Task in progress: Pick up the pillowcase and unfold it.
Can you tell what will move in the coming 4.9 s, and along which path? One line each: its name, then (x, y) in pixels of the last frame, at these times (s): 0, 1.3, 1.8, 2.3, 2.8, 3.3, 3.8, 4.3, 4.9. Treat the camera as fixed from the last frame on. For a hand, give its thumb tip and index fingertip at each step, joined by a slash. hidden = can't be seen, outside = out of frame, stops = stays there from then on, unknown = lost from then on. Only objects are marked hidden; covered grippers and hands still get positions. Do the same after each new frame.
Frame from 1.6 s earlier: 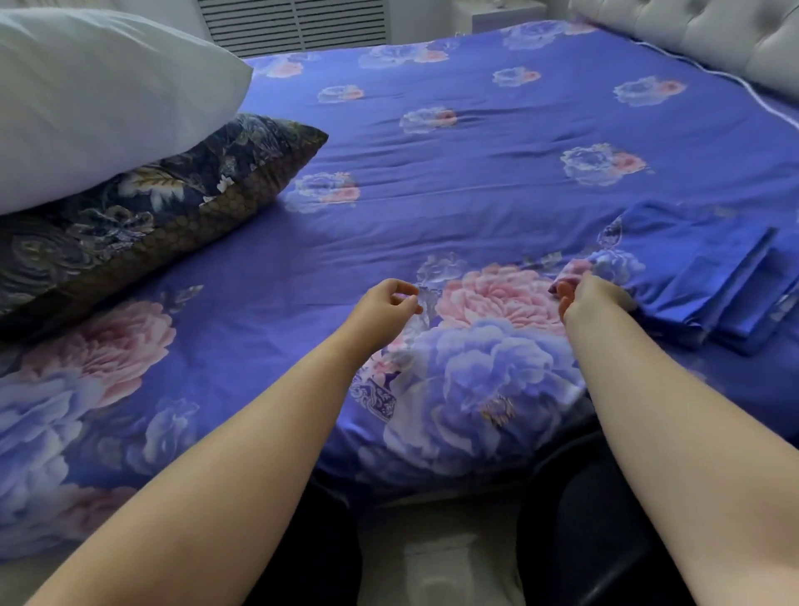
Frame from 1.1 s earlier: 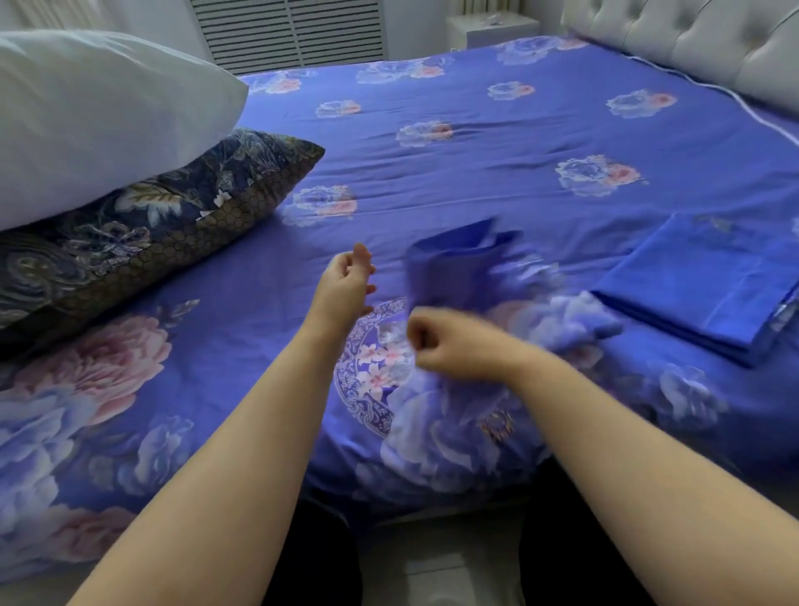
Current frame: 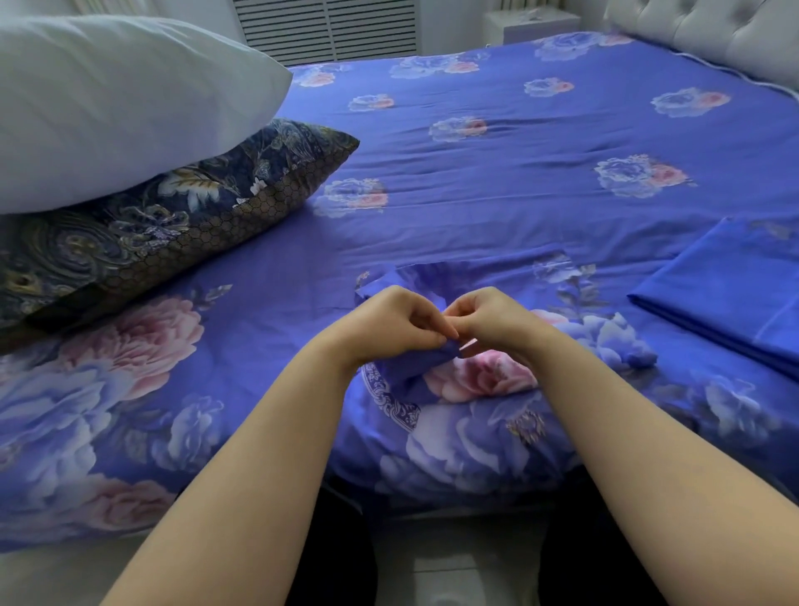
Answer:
purple floral pillowcase: (481, 335) (416, 381) (424, 396) (378, 379) (364, 399) (330, 330) (254, 294) (358, 359) (382, 332)
left hand: (443, 340)/(455, 335) (164, 289)/(159, 279) (303, 355)/(331, 303) (358, 296)/(378, 254) (372, 275)/(388, 272) (263, 176)/(242, 182) (121, 158)/(118, 144) (109, 132)/(121, 88) (276, 335)/(290, 328)
right hand: (432, 324)/(437, 330) (590, 267)/(609, 243) (531, 326)/(604, 283) (383, 274)/(392, 233) (430, 423)/(502, 433) (378, 394)/(439, 364) (279, 313)/(266, 318) (414, 259)/(438, 255) (385, 397)/(394, 362)

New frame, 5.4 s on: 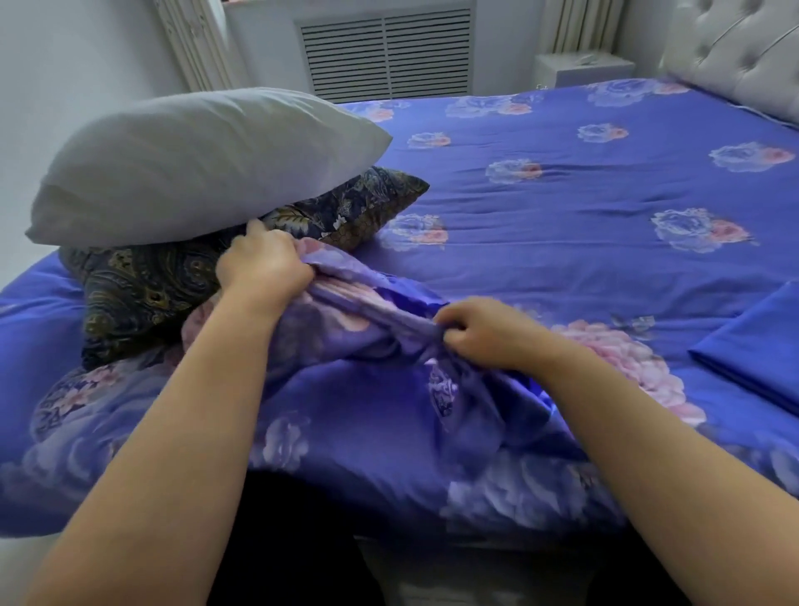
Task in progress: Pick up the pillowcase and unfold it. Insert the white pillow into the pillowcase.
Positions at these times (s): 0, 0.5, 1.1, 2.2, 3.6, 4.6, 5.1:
purple floral pillowcase: (387, 337) (393, 373) (284, 346) stops
white pillow: (200, 162) (200, 162) (200, 162) (226, 219) (644, 332) (665, 300) (664, 296)
left hand: (301, 259)/(287, 251) (264, 281)/(278, 253) (320, 293)/(287, 259) (190, 255)/(110, 236) (514, 444)/(517, 344) (482, 300)/(470, 289) (483, 296)/(474, 291)
right hand: (445, 330)/(439, 343) (515, 277)/(509, 267) (392, 351)/(413, 349) (313, 260)/(327, 260) (494, 320)/(505, 285) (504, 311)/(501, 293) (492, 314)/(492, 259)

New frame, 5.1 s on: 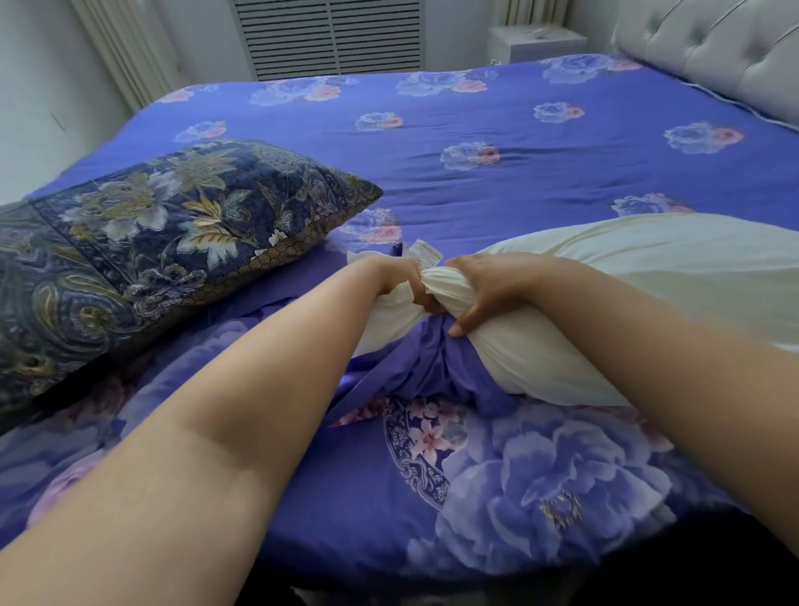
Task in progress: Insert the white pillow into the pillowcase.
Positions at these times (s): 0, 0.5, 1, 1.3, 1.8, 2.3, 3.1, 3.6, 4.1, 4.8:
purple floral pillowcase: (194, 369) (194, 369) (194, 369) (191, 424) (133, 445) (208, 445) (166, 380) (164, 412) (143, 401) (153, 453)
white pillow: (637, 306) (638, 326) (673, 329) (655, 359) (627, 359) (613, 371) (613, 359) (613, 361) (588, 380) (553, 392)
left hand: (439, 311)/(430, 303) (456, 363)/(426, 325) (376, 289)/(350, 290) (312, 398)/(277, 380) (278, 314)/(328, 335) (197, 339)/(211, 338) (293, 314)/(282, 291) (357, 281)/(367, 299) (310, 266)/(300, 289) (263, 387)/(265, 363)
right hand: (449, 336)/(447, 266) (450, 385)/(431, 291) (455, 321)/(460, 296) (406, 280)/(429, 250) (390, 295)/(409, 269) (342, 403)/(325, 350) (346, 389)/(314, 313) (340, 405)/(328, 372) (315, 368)/(301, 352) (329, 338)/(322, 323)

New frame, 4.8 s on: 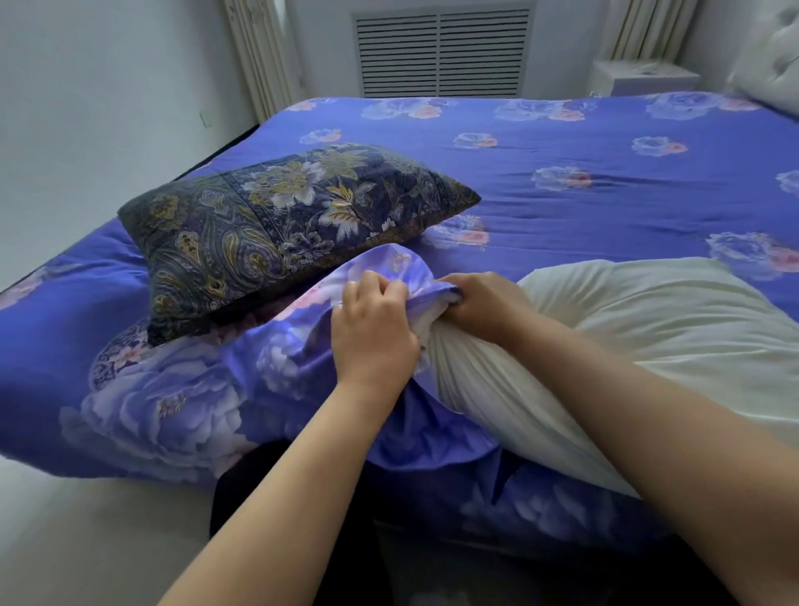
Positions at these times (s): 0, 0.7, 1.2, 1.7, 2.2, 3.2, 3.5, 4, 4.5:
purple floral pillowcase: (325, 344) (376, 285) (383, 282) (380, 281) (364, 254) (404, 286) (397, 276) (385, 279) (343, 299)
white pillow: (630, 362) (554, 444) (557, 452) (547, 452) (539, 443) (586, 458) (556, 444) (550, 446) (557, 456)
left hand: (395, 319)/(398, 302) (336, 338)/(343, 315) (364, 344)/(362, 329) (332, 321)/(333, 311) (340, 330)/(340, 296) (413, 386)/(404, 400) (366, 326)/(344, 313) (346, 308)/(311, 247) (407, 336)/(411, 327)
right hand: (440, 299)/(432, 289) (450, 299)/(464, 310) (465, 270)/(473, 276) (458, 284)/(461, 274) (460, 257)/(464, 258) (520, 256)/(522, 261) (489, 275)/(499, 270) (459, 287)/(475, 257) (440, 287)/(456, 265)

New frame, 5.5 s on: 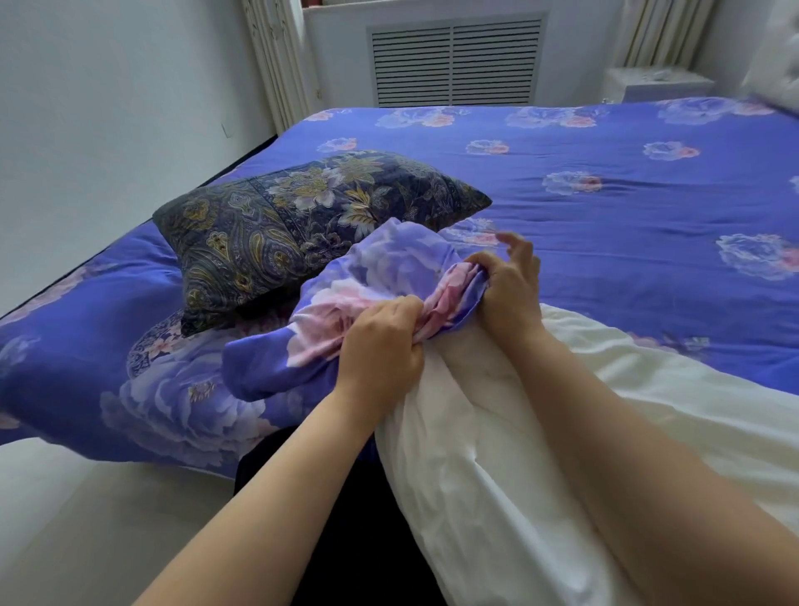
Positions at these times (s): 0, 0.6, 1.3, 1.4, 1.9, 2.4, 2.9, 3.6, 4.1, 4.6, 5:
purple floral pillowcase: (362, 300) (379, 272) (370, 256) (379, 263) (356, 307) (389, 319) (398, 312) (361, 313) (370, 310) (363, 309) (379, 348)
white pillow: (556, 456) (535, 458) (536, 444) (540, 444) (540, 447) (542, 453) (537, 452) (531, 446) (522, 432) (514, 428) (520, 449)
left hand: (409, 336)/(412, 328) (390, 307)/(401, 267) (392, 279)/(393, 247) (390, 274)/(395, 254) (434, 314)/(432, 298) (419, 251)/(398, 226) (405, 250)/(397, 256) (432, 272)/(433, 280) (422, 259)/(417, 259) (402, 263)/(400, 278) (435, 237)/(428, 246)
right hand: (479, 276)/(467, 266) (447, 299)/(460, 300) (459, 280)/(446, 279) (445, 302)/(460, 311) (470, 296)/(455, 285) (471, 307)/(448, 285) (458, 337)/(472, 323) (449, 277)/(460, 274) (448, 278)/(458, 285) (430, 240)/(438, 251) (405, 314)/(417, 320)

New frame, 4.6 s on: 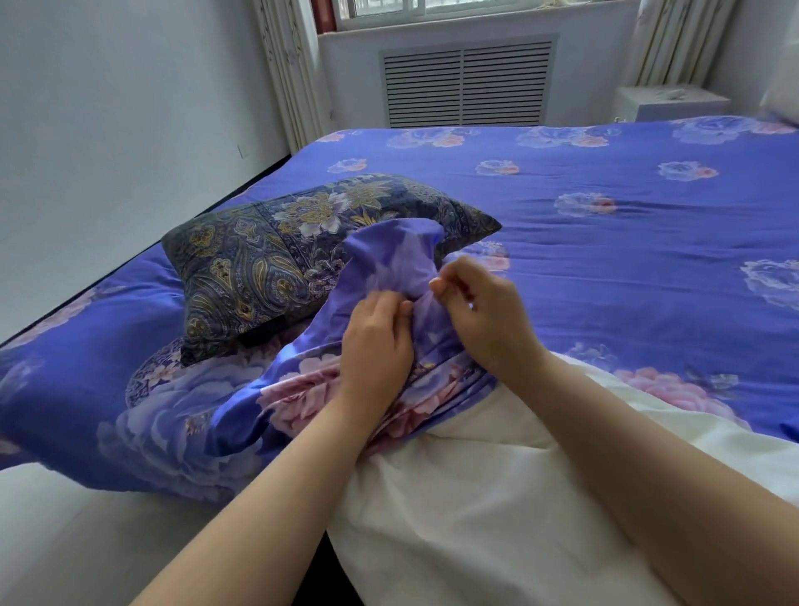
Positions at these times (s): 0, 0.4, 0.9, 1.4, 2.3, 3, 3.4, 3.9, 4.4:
purple floral pillowcase: (362, 350) (378, 392) (374, 348) (345, 336) (385, 356) (396, 366) (409, 378) (394, 372) (392, 372)
white pillow: (524, 487) (531, 513) (522, 500) (505, 483) (540, 525) (555, 539) (565, 552) (542, 538) (539, 535)
left hand: (404, 300)/(402, 315) (438, 275)/(432, 280) (348, 259)/(349, 274) (305, 257)/(310, 281) (319, 272)/(338, 280) (338, 279)/(351, 298) (405, 266)/(387, 261) (376, 324)/(373, 327) (371, 325)/(374, 325)
right hand: (433, 279)/(442, 288) (406, 356)/(419, 361) (482, 321)/(481, 328) (464, 254)/(478, 283) (499, 366)/(491, 372) (462, 374)/(489, 398) (492, 420)/(538, 437) (415, 343)/(411, 318) (422, 324)/(428, 317)

